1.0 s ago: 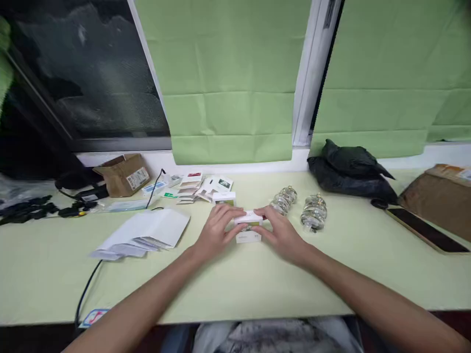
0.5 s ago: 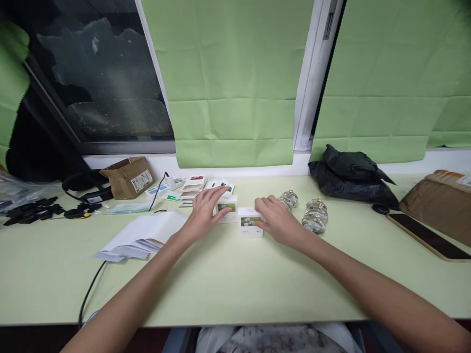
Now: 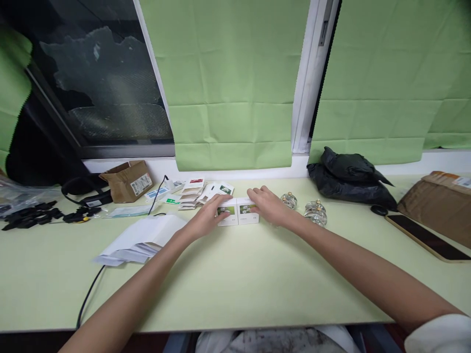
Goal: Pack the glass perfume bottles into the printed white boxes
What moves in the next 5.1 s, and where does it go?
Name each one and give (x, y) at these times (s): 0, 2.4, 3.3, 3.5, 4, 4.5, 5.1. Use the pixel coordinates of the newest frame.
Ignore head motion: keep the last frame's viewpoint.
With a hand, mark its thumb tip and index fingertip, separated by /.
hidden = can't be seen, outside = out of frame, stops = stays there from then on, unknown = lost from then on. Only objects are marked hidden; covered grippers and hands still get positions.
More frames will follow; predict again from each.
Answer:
white box with light green flower print: (248, 211) (263, 179) stops
white box with light green flower print: (228, 212) (247, 178) stops
left hand: (229, 212)/(233, 199) (247, 178)/(244, 172) (247, 205)/(250, 201) (242, 225)/(243, 229) (239, 229)/(237, 233) (239, 231)/(237, 235) (234, 220)/(235, 217)
right hand: (252, 209)/(251, 202) (264, 178)/(264, 173) (273, 180)/(273, 178) (273, 231)/(279, 236) (271, 244)/(273, 250) stops

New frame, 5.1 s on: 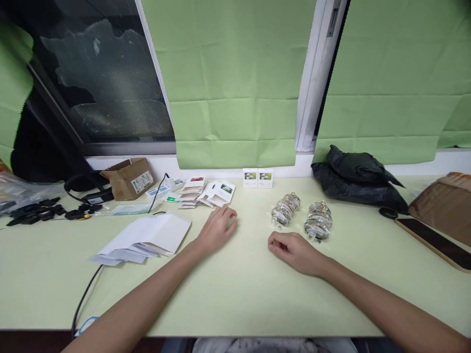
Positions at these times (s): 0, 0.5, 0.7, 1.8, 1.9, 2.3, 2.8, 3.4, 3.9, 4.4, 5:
white box with dark green flower print: (224, 192) (226, 192) (227, 190) (243, 212) (245, 217) (246, 226) (253, 230) stops
left hand: (234, 221)/(235, 218) (233, 199)/(222, 183) (230, 197)/(222, 184) (240, 209)/(239, 205) (242, 213)/(239, 205) (251, 230)/(240, 213) (238, 226)/(246, 219) (244, 249)/(247, 222) (246, 244)/(247, 223) stops
right hand: (271, 246)/(273, 252) (270, 247)/(271, 253) (270, 247)/(271, 252) (270, 245)/(268, 242) (271, 243)/(266, 232) (262, 251)/(251, 226) (264, 243)/(256, 222) (266, 245)/(258, 226) (266, 242)/(258, 226) (266, 239)/(259, 226) (269, 241)/(261, 232)

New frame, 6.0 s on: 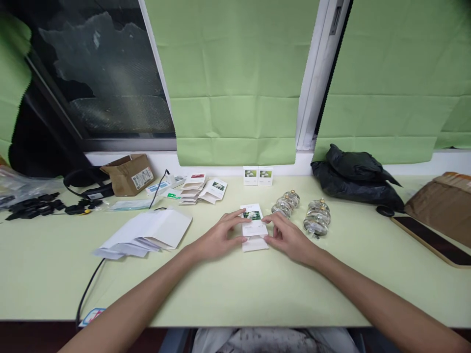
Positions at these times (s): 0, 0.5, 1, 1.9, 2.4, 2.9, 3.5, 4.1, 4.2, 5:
white box with dark green flower print: (253, 226) (252, 223) (251, 220) (251, 220) (251, 219) (251, 220) (247, 212) (228, 203) (228, 203) (232, 202)
left hand: (246, 238)/(251, 221) (247, 252)/(252, 224) (247, 240)/(250, 227) (247, 236)/(252, 227) (247, 235)/(251, 225) (246, 223)/(240, 216) (243, 222)/(242, 214) (221, 212)/(223, 203) (222, 213)/(224, 203) (213, 192)/(217, 183)
right hand: (270, 237)/(263, 225) (267, 243)/(262, 241) (266, 238)/(261, 240) (262, 234)/(258, 233) (262, 232)/(258, 230) (263, 227)/(261, 221) (261, 232)/(257, 211) (263, 232)/(258, 220) stops

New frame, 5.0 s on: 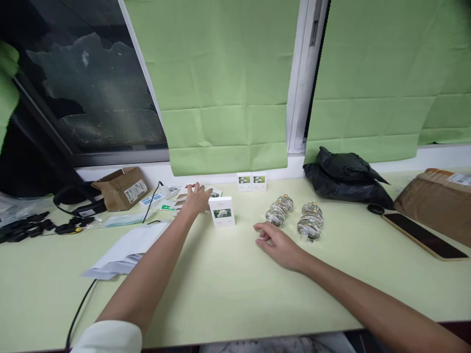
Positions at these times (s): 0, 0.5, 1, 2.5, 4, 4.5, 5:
white box with dark green flower print: (213, 194) (216, 182) (231, 165) (259, 238) (258, 240) (247, 243) (248, 246)
left hand: (208, 201)/(212, 191) (207, 192)/(207, 178) (220, 191)/(222, 164) (244, 260)/(253, 233) (247, 261)/(255, 234) (241, 261)/(246, 243) (242, 266)/(247, 239)
right hand: (259, 240)/(254, 229) (259, 240)/(254, 229) (263, 232)/(258, 225) (265, 250)/(255, 229) (273, 234)/(265, 229) (266, 246)/(257, 237) (267, 255)/(254, 244)

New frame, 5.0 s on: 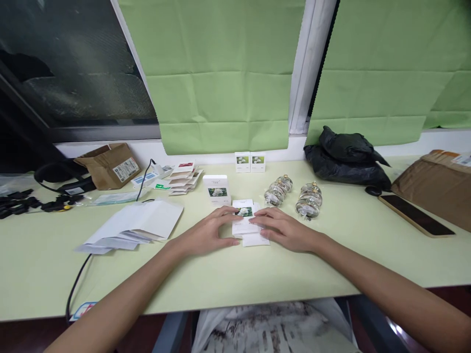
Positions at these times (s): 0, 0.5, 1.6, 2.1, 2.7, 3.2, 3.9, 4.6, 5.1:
white box with dark green flower print: (247, 222) (251, 220) (256, 219) (254, 219) (254, 219) (252, 214) stops
left hand: (239, 243)/(244, 218) (242, 235)/(247, 215) (248, 233)/(256, 216) (242, 234)/(257, 216) (250, 250)/(254, 214) (248, 233)/(256, 218) (248, 231)/(257, 218) (249, 231)/(258, 217) (249, 236)/(257, 217)
right hand: (264, 233)/(250, 223) (266, 236)/(255, 222) (271, 228)/(258, 217) (269, 228)/(256, 219) (267, 239)/(265, 224) (267, 236)/(261, 234) (266, 231)/(262, 234) (265, 229)/(255, 220) (264, 227)/(255, 220)

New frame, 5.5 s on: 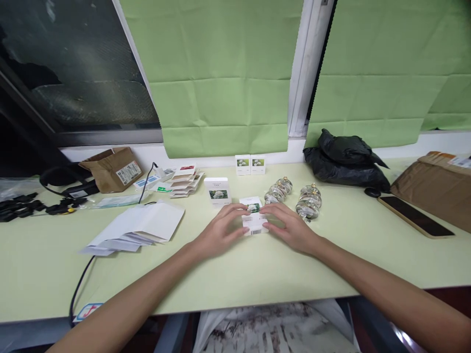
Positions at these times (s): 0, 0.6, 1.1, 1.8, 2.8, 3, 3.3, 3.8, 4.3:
white box with dark green flower print: (253, 216) (253, 214) (250, 202) (251, 211) (252, 211) (254, 214) (253, 217) stops
left hand: (246, 229)/(251, 216) (247, 221)/(243, 220) (241, 217)/(238, 201) (240, 216)/(239, 195) (240, 216)/(239, 199) (239, 216)/(244, 204) (238, 217)/(243, 209) (235, 218)/(246, 212) (236, 219)/(246, 214)
right hand: (267, 224)/(260, 215) (265, 218)/(262, 214) (269, 216)/(262, 202) (267, 216)/(264, 199) (269, 213)/(266, 197) (270, 215)/(261, 204) (272, 216)/(260, 211) (271, 223)/(259, 217) (269, 219)/(262, 216)

